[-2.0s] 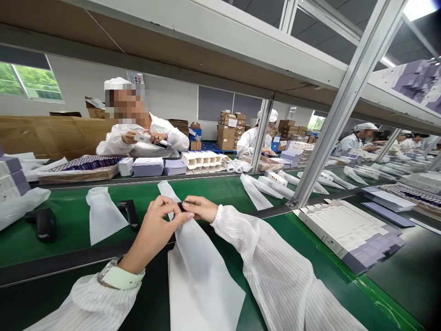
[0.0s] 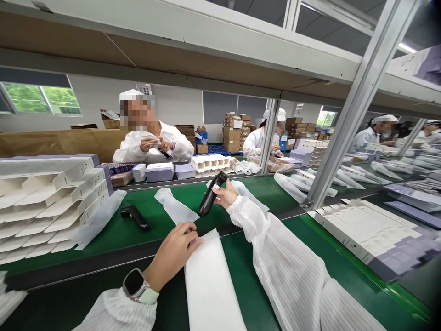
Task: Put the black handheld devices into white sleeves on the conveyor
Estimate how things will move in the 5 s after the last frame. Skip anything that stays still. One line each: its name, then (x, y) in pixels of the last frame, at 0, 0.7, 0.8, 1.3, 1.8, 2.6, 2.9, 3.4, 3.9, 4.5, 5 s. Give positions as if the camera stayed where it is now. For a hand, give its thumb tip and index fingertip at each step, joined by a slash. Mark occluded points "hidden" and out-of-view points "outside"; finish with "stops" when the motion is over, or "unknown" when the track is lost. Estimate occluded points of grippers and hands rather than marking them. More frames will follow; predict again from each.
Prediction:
black handheld device: (212, 194) (210, 206) (209, 209) hidden hidden hidden hidden hidden hidden hidden hidden
white sleeve: (210, 280) (211, 282) (214, 279) (203, 273) (234, 193) (256, 196) stops
black handheld device: (135, 217) (135, 217) (135, 217) (135, 217) (135, 217) (219, 193) (213, 211) (210, 231) (215, 233) hidden hidden
white sleeve: hidden hidden hidden hidden (209, 284) (209, 284) (214, 295) (224, 307) (220, 309) (218, 294) (227, 240)
left hand: (202, 238)/(201, 244) (206, 237)/(201, 242) (207, 227)/(199, 236) (200, 200)/(197, 203) (209, 240)/(204, 237) (203, 240)/(202, 243) (206, 243)/(203, 244) (207, 228)/(202, 235) (217, 266)/(207, 268) (209, 235)/(203, 244) (192, 222)/(196, 213)
right hand: (211, 190)/(218, 178) (209, 200)/(212, 184) (206, 200)/(206, 194) (205, 261)/(190, 236) (234, 193)/(237, 183) (217, 191)/(227, 177) (211, 205)/(219, 184) (203, 211)/(203, 205) (208, 213)/(209, 210) (215, 222)/(210, 239) (228, 229)/(224, 206)

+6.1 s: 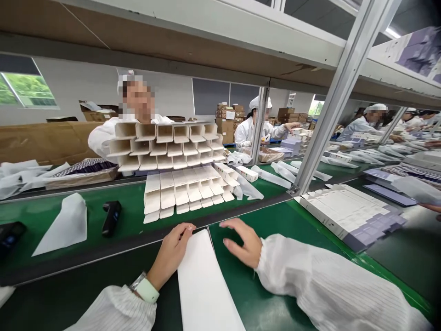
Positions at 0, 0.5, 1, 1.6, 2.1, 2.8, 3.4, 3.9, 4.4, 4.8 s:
black handheld device: (110, 217) (110, 217) (110, 217) (110, 217) (162, 199) (201, 198) (198, 206) hidden hidden hidden
white sleeve: hidden hidden hidden (203, 271) (203, 271) (204, 280) (212, 265) (184, 254) (214, 185) (229, 181)
black handheld device: (9, 238) (9, 238) (9, 238) (9, 238) (9, 238) (9, 238) (9, 238) (9, 238) (9, 238) (166, 194)
left hand: (192, 227)/(196, 227) (201, 233)/(204, 231) (197, 231)/(198, 229) (196, 235)/(196, 230) (195, 231)/(195, 233) (196, 234)/(192, 238) (201, 225)/(189, 233) (191, 194)/(188, 198) (192, 231)/(184, 236) (191, 231)/(185, 236)

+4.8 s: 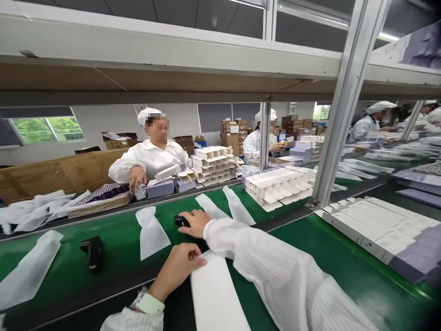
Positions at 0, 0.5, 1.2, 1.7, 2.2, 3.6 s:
black handheld device: (181, 221) (221, 203) (232, 232) (225, 239) hidden hidden
white sleeve: (216, 294) (216, 294) (224, 303) (248, 297) (208, 277) (253, 202)
black handheld device: (93, 253) (93, 253) (93, 253) (93, 253) (93, 253) (222, 201)
left hand: (208, 257)/(202, 263) (205, 251)/(205, 255) (206, 252)/(205, 256) (209, 235)/(203, 245) (193, 225)/(187, 214) (212, 255)/(209, 258)
right hand: (186, 227)/(185, 212) (213, 206)/(218, 191) (212, 215)/(218, 194) (207, 212)/(205, 222) (201, 260)/(195, 235) (219, 204)/(227, 184)

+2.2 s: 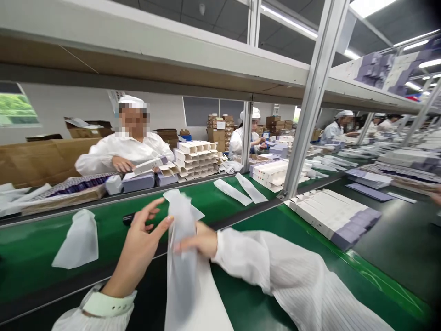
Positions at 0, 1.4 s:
white sleeve: (183, 257) (231, 195)
black handheld device: (129, 220) (202, 193)
left hand: (171, 215)/(166, 205) (189, 243)/(187, 246)
right hand: (178, 246)/(174, 225) (199, 197)/(209, 178)

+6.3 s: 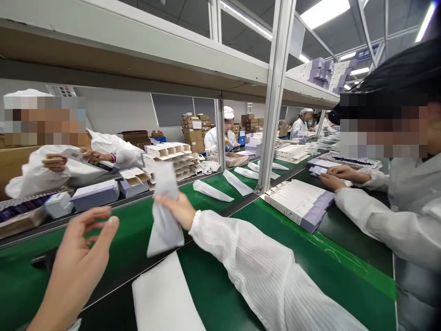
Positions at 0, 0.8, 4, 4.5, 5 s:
white sleeve: (165, 211) (243, 174) (243, 174) (243, 174) hidden
black handheld device: (43, 262) (90, 241) hidden hidden hidden
white sleeve: (165, 296) (165, 296) hidden (222, 191) (222, 191)
stack of white sleeves: (166, 300) (166, 300) hidden hidden (174, 306)
left hand: (123, 223)/(118, 212) (156, 272)/(146, 274) unknown
right hand: (160, 199)/(159, 193) (104, 247)/(104, 254) unknown

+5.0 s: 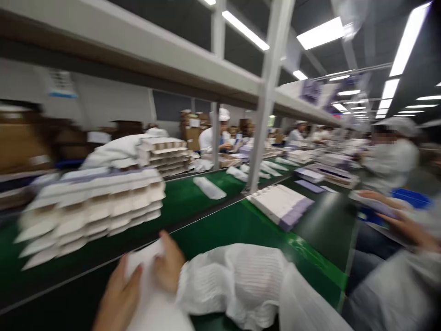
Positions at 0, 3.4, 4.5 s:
stack of white sleeves: (153, 290) (88, 280) (157, 320)
left hand: (139, 266)/(127, 252) (69, 251)/(87, 256) outside
right hand: (154, 262)/(157, 237) (132, 253)/(117, 247) (160, 278)/(157, 267)

